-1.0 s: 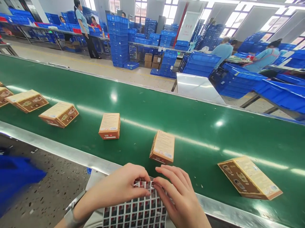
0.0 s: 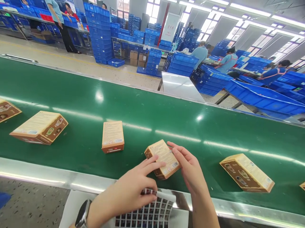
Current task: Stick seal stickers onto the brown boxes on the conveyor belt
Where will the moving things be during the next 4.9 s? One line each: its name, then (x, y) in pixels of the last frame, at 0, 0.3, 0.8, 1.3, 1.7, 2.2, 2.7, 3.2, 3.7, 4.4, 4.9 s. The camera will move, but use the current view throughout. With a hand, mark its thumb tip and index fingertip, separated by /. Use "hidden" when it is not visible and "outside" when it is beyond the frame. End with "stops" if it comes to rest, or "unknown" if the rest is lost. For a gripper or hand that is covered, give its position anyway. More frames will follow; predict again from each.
sheet of seal stickers: (145, 212) (149, 212) (158, 213) (149, 217) (145, 216) (158, 208) (163, 209) (167, 206) (157, 210) (148, 218) (146, 212)
brown and tan box: (163, 159) (167, 159) (176, 161) (252, 187) stops
brown and tan box: (113, 136) (113, 136) (113, 136) (113, 136) (113, 136) (113, 136) (170, 148) (180, 150) (208, 161) stops
left hand: (152, 199)/(153, 202) (160, 197)/(161, 200) (169, 200)/(169, 203) (152, 199)/(154, 198) (147, 191)/(146, 196) (160, 191)/(158, 190) (165, 190)/(164, 189) (171, 190)/(168, 190) (149, 190)/(149, 193) (142, 208)/(141, 210) (151, 197)/(150, 200)
right hand: (173, 148)/(168, 146) (174, 147)/(170, 147) (182, 147)/(186, 145) (166, 193)/(159, 187) (164, 185)/(156, 187) (176, 139)/(173, 139) (176, 138)/(175, 139) (190, 137)/(195, 133) (164, 183)/(160, 180) (165, 148)/(163, 144) (164, 140)/(163, 142)

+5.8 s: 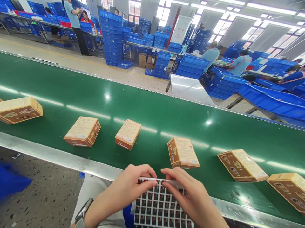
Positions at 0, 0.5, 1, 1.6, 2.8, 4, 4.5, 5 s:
sheet of seal stickers: (161, 205) (152, 198) (144, 203) (147, 204) (153, 197) (162, 209) (160, 200) (151, 202)
left hand: (156, 182)/(156, 185) (149, 173)/(147, 184) (144, 190)/(143, 193) (154, 185)/(153, 190) (147, 177)/(145, 186) (162, 192)/(161, 198) (153, 180)/(152, 191) (146, 174)/(141, 189)
right hand: (167, 181)/(161, 175) (167, 181)/(156, 180) (162, 132)/(163, 129) (169, 137)/(168, 138) (163, 173)/(155, 169) (177, 147)/(178, 152) (170, 174)/(166, 168) (162, 177)/(152, 180)

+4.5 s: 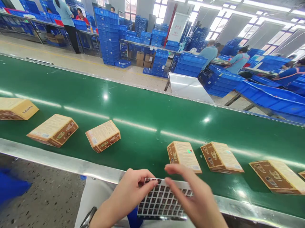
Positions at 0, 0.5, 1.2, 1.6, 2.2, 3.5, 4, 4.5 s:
sheet of seal stickers: (163, 200) (155, 203) (130, 194) (139, 199) (144, 205) (143, 204) (148, 207) (156, 204)
brown and tan box: (103, 136) (103, 136) (103, 136) (137, 141) (145, 144) (185, 154) stops
left hand: (156, 181)/(155, 191) (149, 174)/(144, 190) (122, 169)/(120, 179) (132, 181)/(132, 191) (143, 186)/(142, 195) (139, 179)/(140, 191) (137, 183)/(138, 194) (149, 191)/(150, 198)
right hand: (172, 174)/(168, 168) (164, 178)/(155, 181) (142, 128)/(141, 126) (146, 133)/(146, 136) (154, 136)/(157, 140) (150, 174)/(146, 166) (167, 152)/(165, 149) (167, 146)/(165, 146)

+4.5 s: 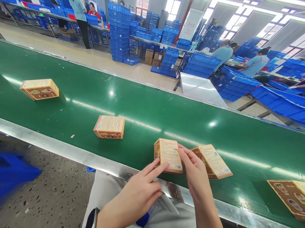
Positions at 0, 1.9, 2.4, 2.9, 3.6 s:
brown and tan box: (110, 127) (110, 127) (134, 139) (161, 153) (172, 160)

